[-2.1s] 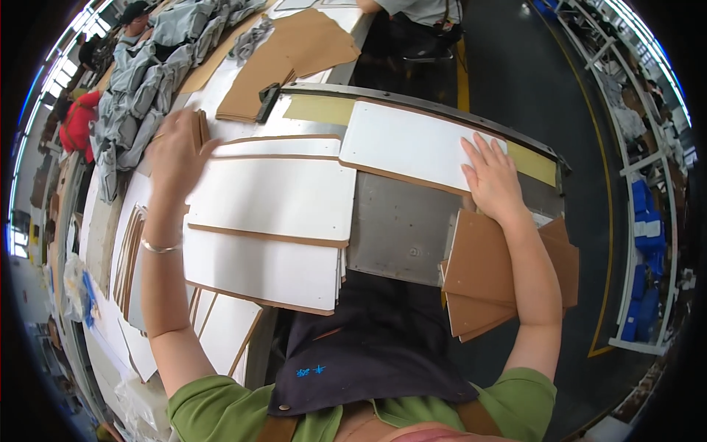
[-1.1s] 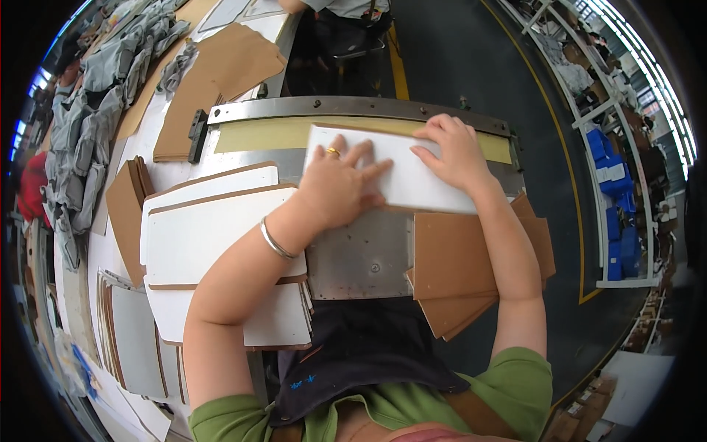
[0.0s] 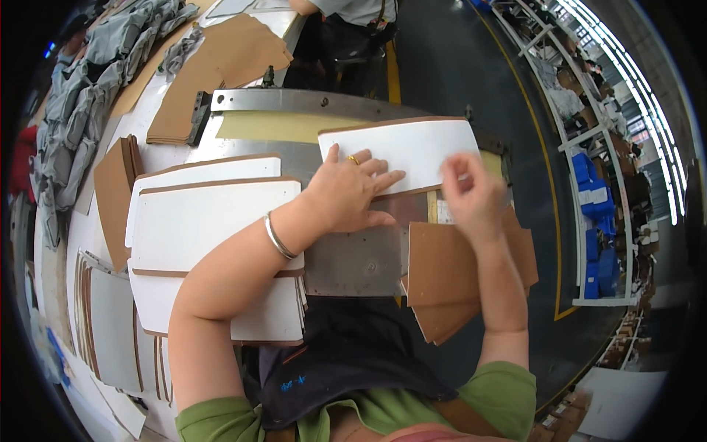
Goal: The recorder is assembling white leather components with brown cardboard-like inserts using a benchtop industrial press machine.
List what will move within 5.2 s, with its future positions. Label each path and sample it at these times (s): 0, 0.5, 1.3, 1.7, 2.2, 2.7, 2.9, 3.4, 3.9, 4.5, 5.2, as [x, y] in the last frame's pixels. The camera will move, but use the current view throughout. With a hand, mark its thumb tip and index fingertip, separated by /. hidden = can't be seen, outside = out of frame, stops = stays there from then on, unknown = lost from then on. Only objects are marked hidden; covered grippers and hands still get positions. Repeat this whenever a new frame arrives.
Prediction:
white panel with brown backing: [400, 156] [380, 154] [394, 174] [399, 115] [467, 258] stops
white panel with brown backing: [215, 225] [215, 225] [215, 225] [215, 225] [215, 225] [388, 143] [375, 159] [371, 156] [370, 158] [432, 97] [389, 152]
left hand: [389, 223]/[397, 170] [368, 186]/[382, 154] [346, 213]/[364, 170] [226, 283]/[224, 228] [197, 260]/[217, 227] [376, 174]/[391, 140] [398, 207]/[404, 171] [384, 187]/[392, 155] [380, 185]/[389, 155] [415, 192]/[442, 140] [375, 183]/[391, 162]
right hand: [436, 172]/[437, 166] [418, 171]/[417, 144] [399, 171]/[400, 133] [434, 127]/[435, 103] [478, 301]/[484, 275] [480, 158]/[488, 148] [413, 172]/[411, 150] [411, 164]/[406, 141] [412, 164]/[406, 142] [471, 79]/[470, 83] [415, 174]/[414, 144]

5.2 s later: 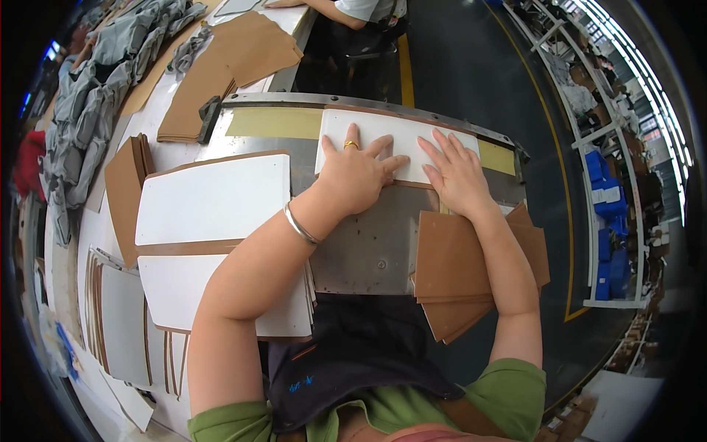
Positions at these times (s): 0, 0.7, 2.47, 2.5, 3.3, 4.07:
white panel with brown backing: [398, 149] [398, 171] [407, 172] [408, 174] [509, 224] [473, 257]
white panel with brown backing: [213, 201] [213, 201] [213, 201] [213, 201] [213, 201] [191, 212]
left hand: [384, 180]/[400, 159] [384, 210]/[407, 187] [361, 211]/[384, 173] [353, 218]/[378, 172] [240, 245]/[226, 197] [245, 242]/[231, 199]
right hand: [424, 171]/[423, 140] [408, 136]/[405, 128] [417, 167]/[414, 131] [421, 170]/[417, 131] [540, 258]/[539, 233] [278, 152]/[288, 126]

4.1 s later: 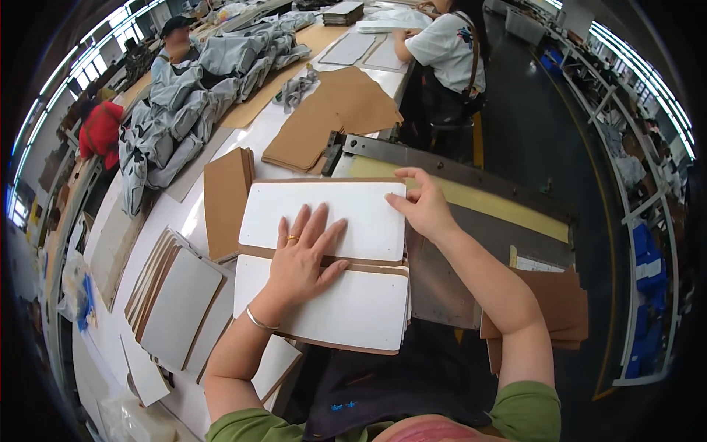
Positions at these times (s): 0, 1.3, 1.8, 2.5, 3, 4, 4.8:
white panel with brown backing: [323, 221] [467, 213] [466, 219] [515, 197] [472, 211] [471, 219] [531, 281]
white panel with brown backing: [320, 304] [320, 304] [320, 304] [320, 304] [320, 304] [320, 304] [291, 230]
left hand: [343, 264]/[340, 225] [456, 237]/[463, 203] [453, 243]/[465, 209] [493, 254]/[512, 208] [459, 234]/[475, 218] [321, 345]/[362, 296] [253, 269]/[267, 256]
right hand: [389, 196]/[397, 177] [490, 226]/[489, 204] [486, 223]/[489, 201] [526, 230]/[520, 232] [497, 225]/[495, 205] [481, 229]/[482, 188] [550, 310]/[551, 291]

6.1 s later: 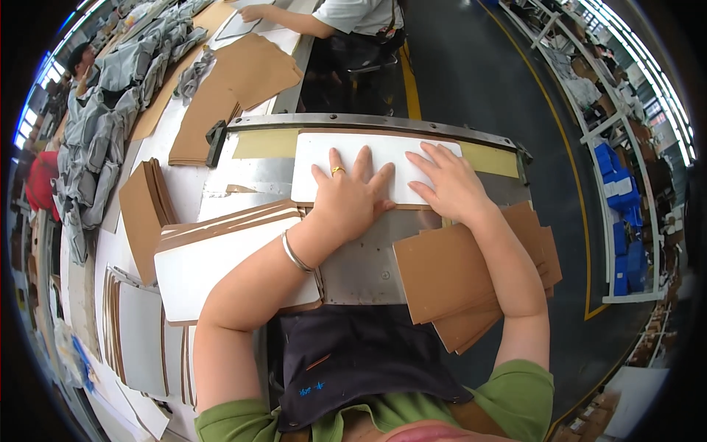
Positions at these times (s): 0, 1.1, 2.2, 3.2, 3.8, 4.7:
white panel with brown backing: [378, 169] [371, 168] [390, 201] [388, 161] [385, 166] [472, 235]
left hand: [385, 202]/[387, 164] [386, 199]/[390, 162] [391, 241]/[403, 190] [384, 192]/[393, 159] [377, 201]/[388, 167] [250, 311]/[240, 274]
right hand: [415, 182]/[412, 156] [412, 166]/[407, 145] [428, 197]/[430, 186] [416, 172]/[410, 145] [404, 173]/[404, 143] [514, 267]/[512, 247]

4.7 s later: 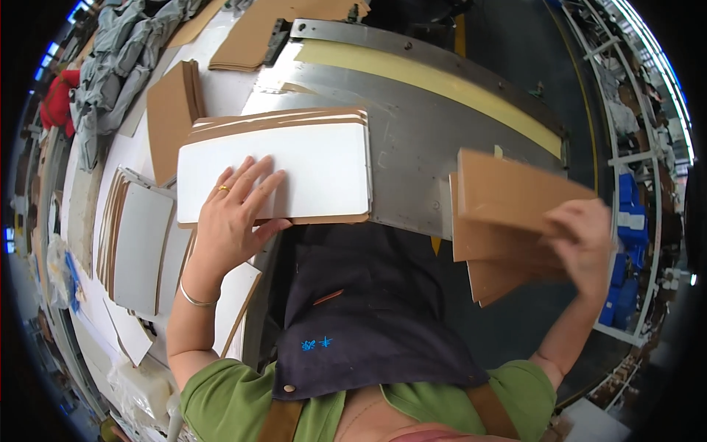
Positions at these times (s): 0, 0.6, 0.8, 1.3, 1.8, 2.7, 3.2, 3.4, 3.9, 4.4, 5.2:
white panel with brown backing: [525, 193] [520, 209] stops
white panel with brown backing: [274, 173] [137, 79] hidden [451, 114] [443, 108] [453, 123] [528, 68] [449, 116] [448, 103] [445, 106] [452, 123]
left hand: [281, 220]/[284, 175] [119, 157]/[120, 143] [100, 66]/[97, 50] [450, 156]/[464, 133] [455, 142]/[458, 106] [452, 160]/[470, 123] [482, 132]/[513, 87] [460, 156]/[473, 122] [433, 133]/[459, 121] [432, 126]/[455, 109] [298, 217]/[315, 152]
right hand: [555, 236]/[560, 215] [333, 241]/[318, 190] [337, 242]/[321, 193] [496, 146]/[495, 127] [473, 124]/[472, 99] [470, 108]/[474, 94] [543, 84]/[542, 85] [492, 158]/[492, 165] [483, 139]/[488, 113] [481, 127]/[486, 102] [463, 123]/[467, 88]

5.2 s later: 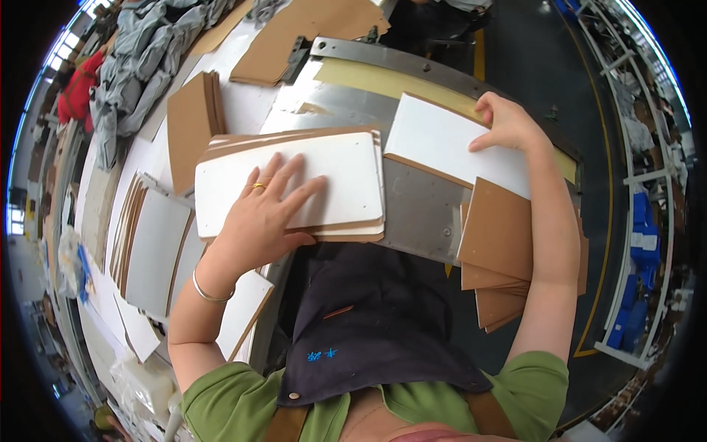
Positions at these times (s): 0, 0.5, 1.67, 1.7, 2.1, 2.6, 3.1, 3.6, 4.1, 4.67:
white panel with brown backing: [462, 147] [468, 132] [511, 248] stops
white panel with brown backing: [289, 185] [288, 181] [455, 131] [455, 127] [455, 134] [465, 147] [487, 126] [468, 130] [464, 145] [458, 144]
left hand: [308, 239]/[326, 177] [299, 231]/[299, 179] [460, 167]/[473, 138] [461, 165]/[473, 135] [461, 168]/[472, 137] [453, 189]/[487, 166] [474, 174]/[493, 140] [459, 158]/[477, 141] [446, 177]/[469, 152] [280, 229]/[298, 190]
right hand: [472, 148]/[477, 112] [489, 121]/[496, 92] [479, 153]/[484, 127] [480, 149]/[484, 123] [479, 146]/[483, 120] [477, 125]/[482, 118] [501, 176]/[498, 182] [489, 156]/[489, 131] [478, 144]/[484, 119] [484, 142]/[488, 122]

